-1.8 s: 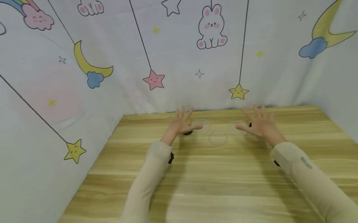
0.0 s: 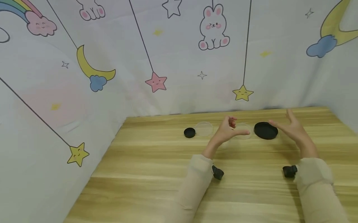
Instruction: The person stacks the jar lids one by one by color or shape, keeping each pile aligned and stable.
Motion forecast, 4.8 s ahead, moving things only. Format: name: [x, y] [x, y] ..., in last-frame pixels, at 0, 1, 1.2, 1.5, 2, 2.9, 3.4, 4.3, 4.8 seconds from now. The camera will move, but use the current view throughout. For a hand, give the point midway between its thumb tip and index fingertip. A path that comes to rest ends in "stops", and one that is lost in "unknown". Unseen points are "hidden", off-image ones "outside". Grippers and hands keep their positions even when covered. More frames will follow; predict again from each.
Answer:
large black lid: [266, 131] [266, 129] [265, 129] [265, 129] [265, 134] [257, 150] stops
left hand: [238, 125] [254, 132] [254, 132] [255, 132] [255, 137] [246, 149] [247, 144] [185, 116] [177, 125]
right hand: [275, 114] [268, 129] [266, 129] [265, 129] [265, 135] [257, 149] [259, 144] [209, 116] [191, 129]

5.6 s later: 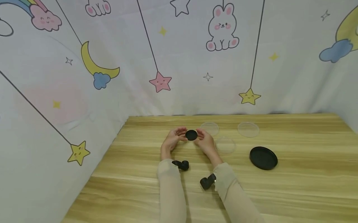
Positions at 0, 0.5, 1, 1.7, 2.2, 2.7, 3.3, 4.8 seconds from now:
small black lid: [191, 135] [191, 136] [192, 134] [195, 117] [213, 110] [237, 113] [256, 134] [265, 155]
left hand: [184, 133] [185, 134] [185, 132] [187, 117] [205, 112] [227, 114] [248, 132] [257, 155]
right hand: [192, 134] [191, 134] [190, 133] [194, 117] [212, 110] [233, 111] [251, 132] [259, 155]

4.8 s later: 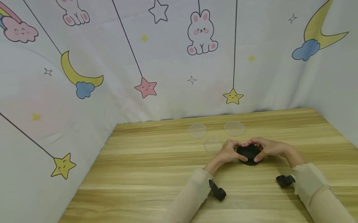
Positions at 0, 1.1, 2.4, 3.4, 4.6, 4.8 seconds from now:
clear plastic lid: [234, 128] [234, 128] [234, 128] [235, 121] [201, 127] [191, 133]
left hand: [242, 152] [241, 150] [227, 129] [226, 121] [190, 128] [181, 134]
right hand: [244, 152] [243, 148] [241, 126] [237, 121] [204, 126] [195, 132]

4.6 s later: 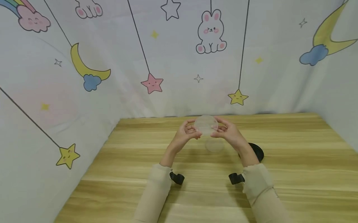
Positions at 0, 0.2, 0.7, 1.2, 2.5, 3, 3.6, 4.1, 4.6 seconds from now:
clear plastic lid: [206, 125] [195, 131] [190, 142] [191, 146] [192, 149] stops
left hand: [195, 126] [186, 131] [180, 142] [182, 147] [178, 128] [185, 126] [187, 127] [188, 126] [187, 119]
right hand: [209, 125] [199, 130] [193, 142] [193, 145] [204, 128] [205, 124] [203, 126] [204, 126] [203, 118]

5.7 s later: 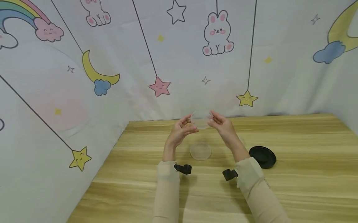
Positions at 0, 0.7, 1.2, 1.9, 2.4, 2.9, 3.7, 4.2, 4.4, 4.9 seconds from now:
clear plastic lid: [201, 120] [199, 134] [200, 143] [200, 149] stops
left hand: [191, 121] [190, 133] [191, 141] [192, 148] stops
right hand: [207, 116] [203, 132] [202, 141] [201, 147] stops

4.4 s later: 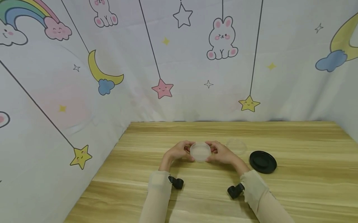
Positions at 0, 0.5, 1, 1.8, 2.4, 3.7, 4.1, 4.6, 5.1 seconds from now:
clear plastic lid: [236, 147] [236, 147] [236, 147] [236, 147] [236, 147] [236, 147] [236, 147] [235, 143] [235, 137]
left hand: [192, 150] [193, 150] [193, 150] [191, 139] [206, 136] [225, 146] [227, 147] [225, 142] [226, 136]
right hand: [202, 149] [202, 150] [202, 150] [212, 135] [232, 129] [242, 146] [239, 146] [238, 140] [238, 132]

